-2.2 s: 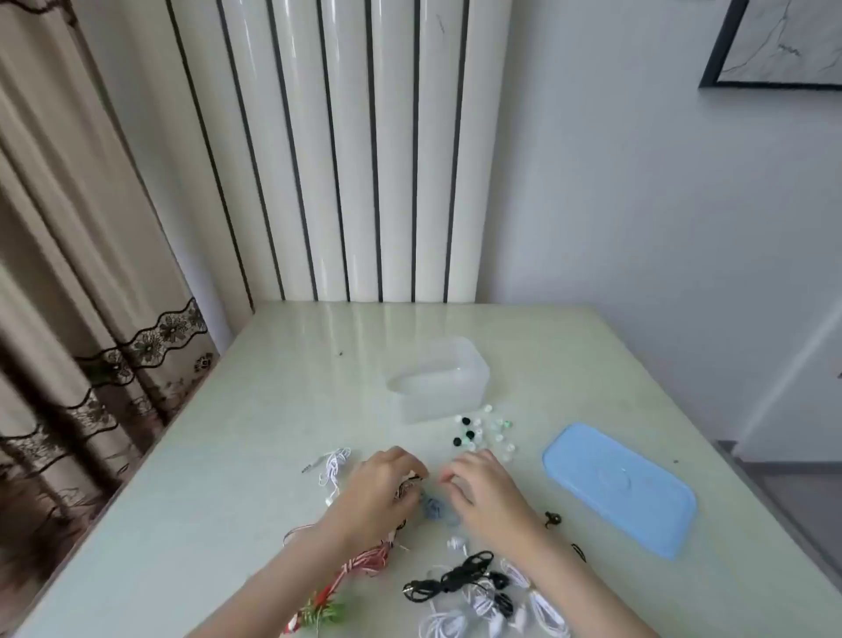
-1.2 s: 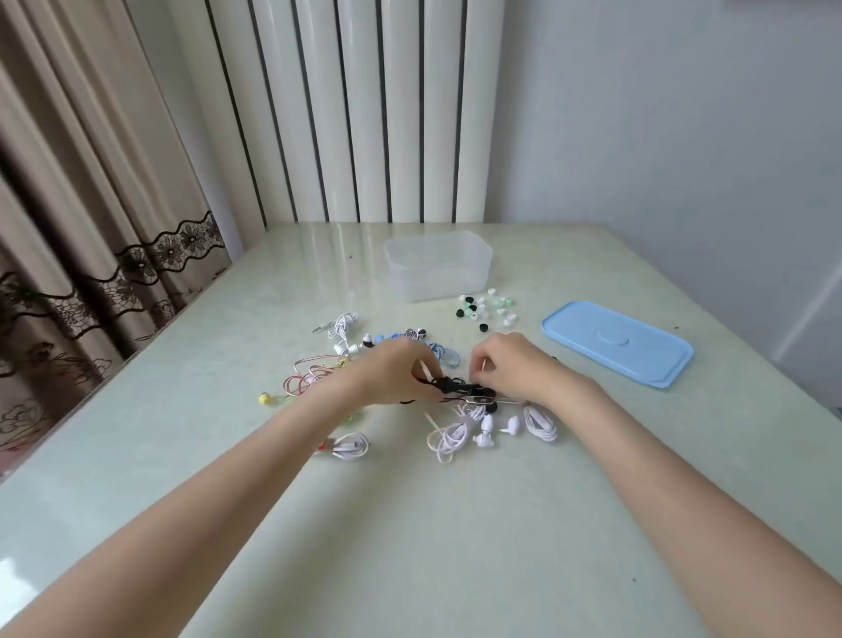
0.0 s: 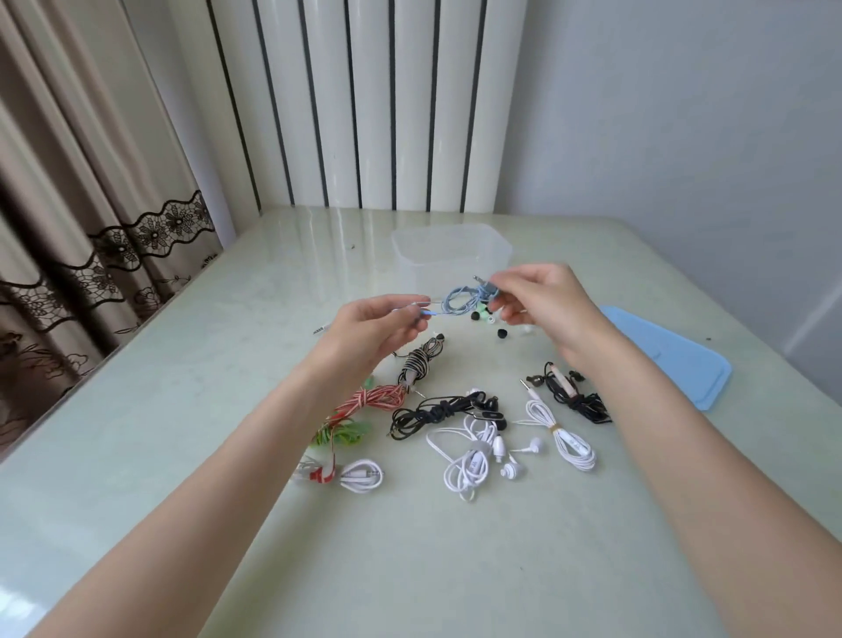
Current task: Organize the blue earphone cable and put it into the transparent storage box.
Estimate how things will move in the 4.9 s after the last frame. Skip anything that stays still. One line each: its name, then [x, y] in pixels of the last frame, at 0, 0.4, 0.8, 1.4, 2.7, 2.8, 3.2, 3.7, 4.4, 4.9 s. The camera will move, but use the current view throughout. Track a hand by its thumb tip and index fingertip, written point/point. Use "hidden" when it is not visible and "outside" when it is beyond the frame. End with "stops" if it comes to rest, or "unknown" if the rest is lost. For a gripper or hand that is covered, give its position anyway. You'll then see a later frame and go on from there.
blue earphones: [463, 299] [453, 377] [470, 367] stops
white ear tip: hidden hidden [524, 320] [509, 304] [453, 309] [454, 308] [447, 311] stops
left hand: [418, 311]/[430, 304] [443, 324]/[446, 316] [439, 319]/[457, 311] [446, 314]/[443, 318] [446, 312]/[445, 307] [447, 311]/[448, 306] [439, 313]/[439, 313] [443, 316]/[444, 312] [441, 319]/[445, 316] [438, 319]/[439, 316]
right hand: [493, 277]/[484, 291] [514, 316]/[499, 318] [525, 322]/[514, 317] [509, 308]/[504, 301] [456, 312]/[449, 302] [456, 312]/[451, 303] [451, 313]/[449, 304] stops

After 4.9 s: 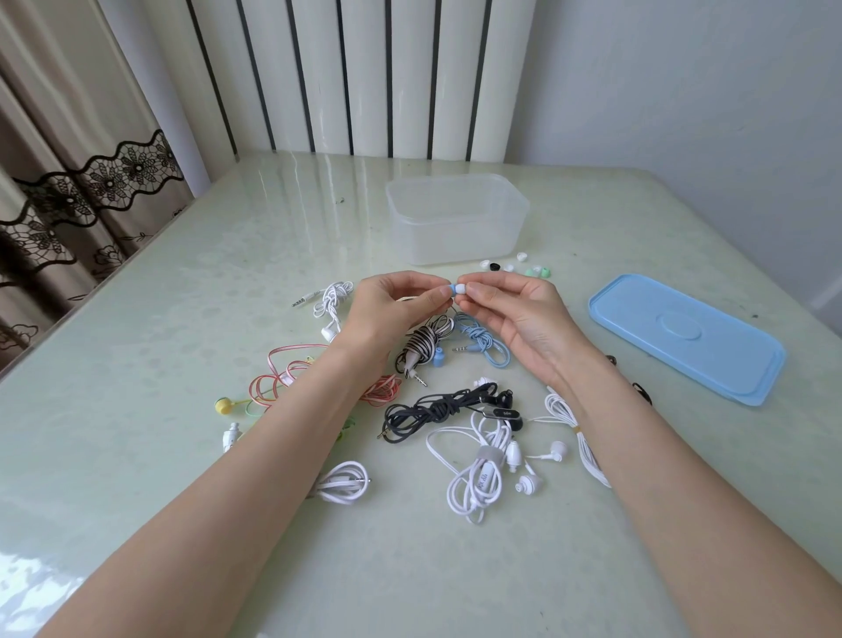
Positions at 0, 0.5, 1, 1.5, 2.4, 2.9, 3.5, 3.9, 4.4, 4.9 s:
black and white striped earphones: [422, 342] [422, 342] [422, 342] [422, 342] [422, 342] [422, 342] [422, 342] [422, 342] [399, 337] [392, 365]
white ear tip: [460, 288] [463, 291] [464, 289] [462, 289] [456, 291] [455, 299] [450, 310] [446, 319] [442, 329] hidden
white ear tip: hidden hidden hidden hidden hidden hidden [534, 285] [537, 291] [514, 291] [483, 291]
left hand: [449, 292]/[451, 289] [453, 291]/[452, 288] [456, 294]/[458, 288] [453, 298]/[461, 291] [449, 293]/[451, 293] [452, 303]/[456, 291] [430, 294]/[447, 284] [441, 364]/[460, 343] [393, 334]/[422, 309] [457, 297]/[464, 298]
right hand: [466, 290]/[461, 280] [465, 294]/[464, 283] [469, 290]/[464, 280] [467, 292]/[465, 280] [456, 295]/[455, 284] [475, 285]/[469, 274] [558, 279]/[544, 283] [561, 289]/[542, 292] [478, 326]/[467, 319] [488, 296]/[487, 284]

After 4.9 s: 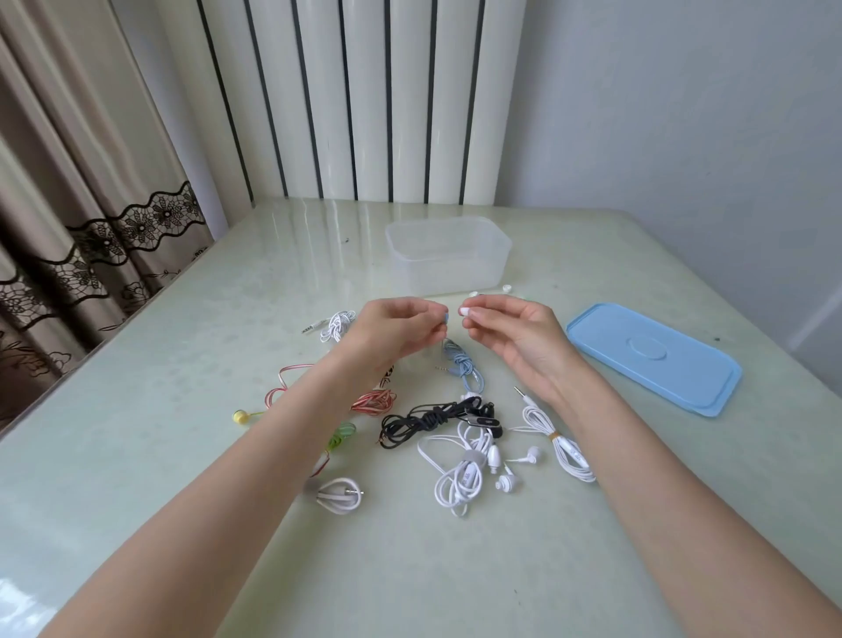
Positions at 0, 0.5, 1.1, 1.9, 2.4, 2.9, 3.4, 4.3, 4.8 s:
blue earphones: [462, 364] [456, 361] [457, 362] [457, 359] [446, 362] [447, 360] [446, 362] stops
white ear tip: [463, 312] [463, 312] [455, 321] [460, 318] [458, 318] [459, 315] [459, 321] [454, 322] [442, 326]
right hand: [468, 316]/[466, 306] [467, 314]/[463, 303] [458, 326]/[453, 318] [464, 320]/[461, 310] [461, 321]/[458, 312] [466, 320]/[463, 311] [462, 323]/[460, 314] [456, 329]/[455, 313] [443, 347]/[449, 336]

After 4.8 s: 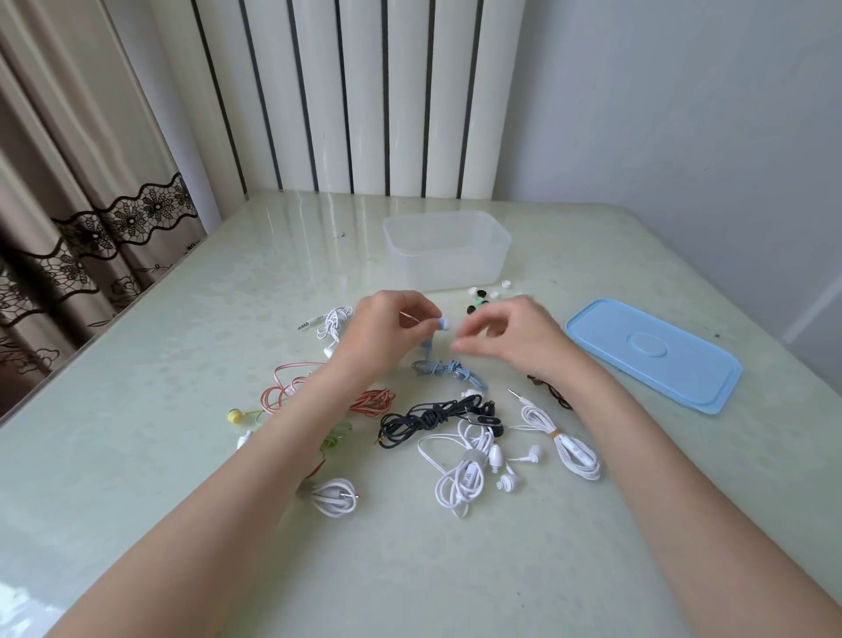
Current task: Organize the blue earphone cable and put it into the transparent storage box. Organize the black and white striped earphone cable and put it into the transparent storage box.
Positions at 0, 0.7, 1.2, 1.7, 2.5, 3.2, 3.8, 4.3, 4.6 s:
blue earphones: [449, 370] [449, 166] [431, 262] stops
black and white striped earphones: hidden [387, 347] [378, 356] [420, 330] [430, 340] [429, 339] [427, 342] stops
black ear tip: hidden [500, 321] [500, 321] [478, 273] [449, 291] [451, 291] [445, 295] [442, 300] [436, 303]
left hand: [437, 320]/[440, 320] [399, 272]/[414, 276] [404, 318]/[403, 306] [436, 287]/[455, 274] [445, 306]/[450, 301] [447, 299]/[448, 289] [438, 302]/[440, 297] [437, 308]/[445, 303] [431, 311]/[436, 308]
right hand: [446, 346]/[452, 334] [475, 166]/[463, 161] [494, 302]/[489, 302] [482, 280]/[476, 269] [455, 300]/[452, 290] [458, 299]/[455, 289] [456, 297]/[451, 289] [449, 310]/[441, 295] [491, 284]/[474, 276]

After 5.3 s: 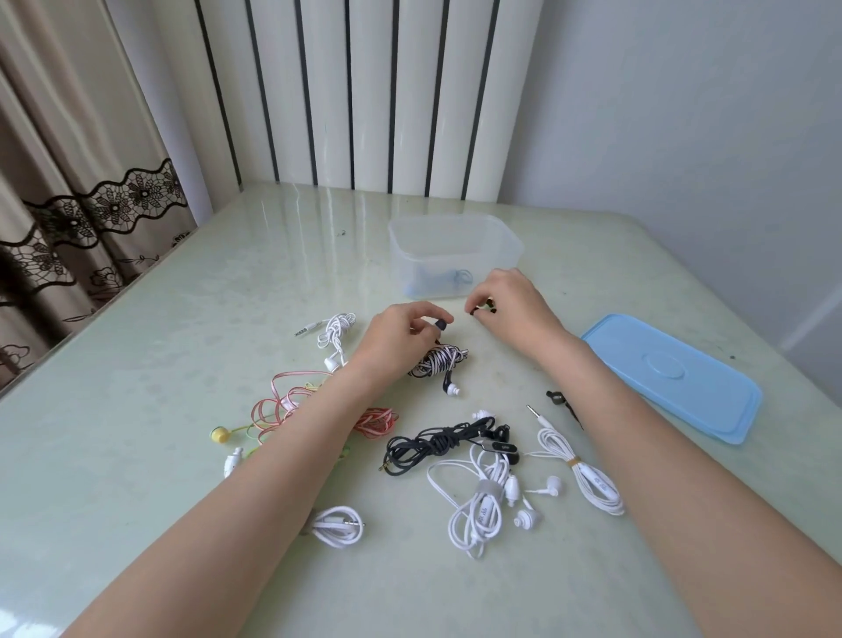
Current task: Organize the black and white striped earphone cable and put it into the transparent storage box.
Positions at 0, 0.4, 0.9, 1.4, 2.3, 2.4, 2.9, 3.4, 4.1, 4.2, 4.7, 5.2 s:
black and white striped earphones: [438, 360] [439, 362] [453, 358] [446, 358] [446, 357] [447, 360] [445, 359] [445, 361] [445, 366] [444, 363] [448, 284] [454, 262]
black ear tip: [472, 312] [494, 346] [486, 329] [472, 320] [471, 324] [471, 326] [473, 318] [477, 325] [465, 328] [462, 325] [460, 317] hidden
left hand: [435, 324]/[457, 318] [428, 358]/[469, 364] [463, 319]/[472, 312] [458, 323]/[457, 314] [466, 331]/[463, 321] [466, 334]/[464, 324] [461, 327]/[461, 319] [466, 334]/[468, 323] [455, 333]/[455, 330] [451, 329]/[450, 325] [391, 305]/[406, 301] [400, 310]/[423, 303]
right hand: [481, 306]/[466, 308] [490, 356]/[492, 345] [484, 333]/[484, 320] [473, 324]/[472, 313] [472, 323]/[472, 317] [472, 326]/[470, 319] [474, 321]/[473, 312] [475, 324]/[476, 316] [466, 330]/[464, 322] [464, 326]/[460, 317] [465, 285]/[453, 266] [470, 227]/[459, 215]

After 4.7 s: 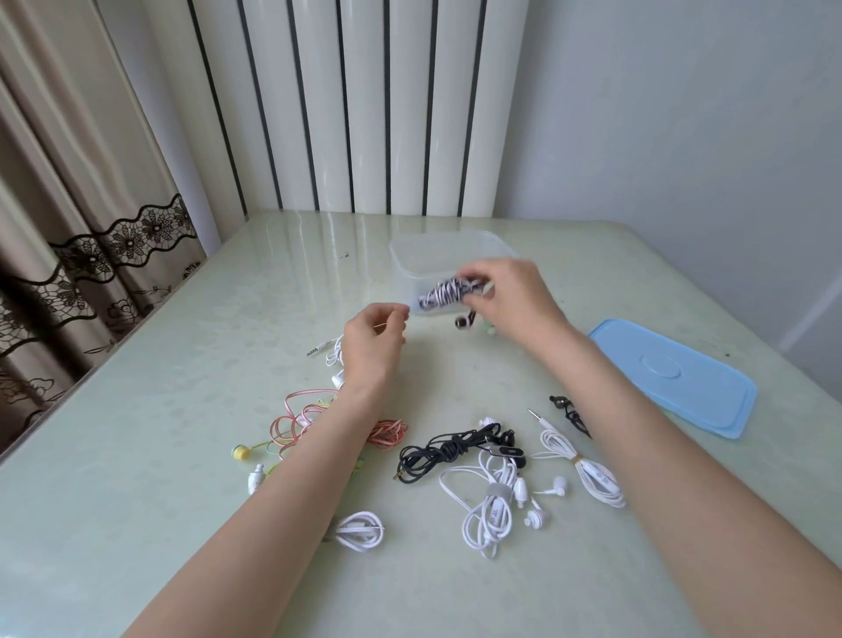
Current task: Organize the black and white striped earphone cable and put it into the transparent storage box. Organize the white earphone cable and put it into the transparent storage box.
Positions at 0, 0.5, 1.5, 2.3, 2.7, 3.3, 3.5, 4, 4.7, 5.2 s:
black and white striped earphones: [449, 292] [453, 273] stops
small white earphone bundle: [334, 354] [334, 354] [427, 328] [440, 341] [451, 338] [441, 330] [439, 323] [442, 336] [447, 344] [448, 346]
white ear tip: hidden hidden hidden hidden hidden hidden [488, 311] [463, 315] stops
left hand: [395, 314]/[410, 310] [405, 319]/[426, 311] [429, 309]/[442, 297] [436, 331]/[449, 325] [459, 333]/[458, 322] [455, 330]/[459, 317] [452, 321]/[453, 310] [452, 325]/[449, 317] [457, 332]/[457, 322] [459, 329]/[462, 317]
right hand: [465, 293]/[453, 276] [467, 238]/[457, 228] [460, 327]/[452, 328] [454, 337]/[458, 348] [517, 300]/[512, 307] [498, 321]/[489, 318] [498, 311]/[492, 311] [469, 316]/[470, 308] [467, 321]/[462, 314] [467, 319]/[462, 309]

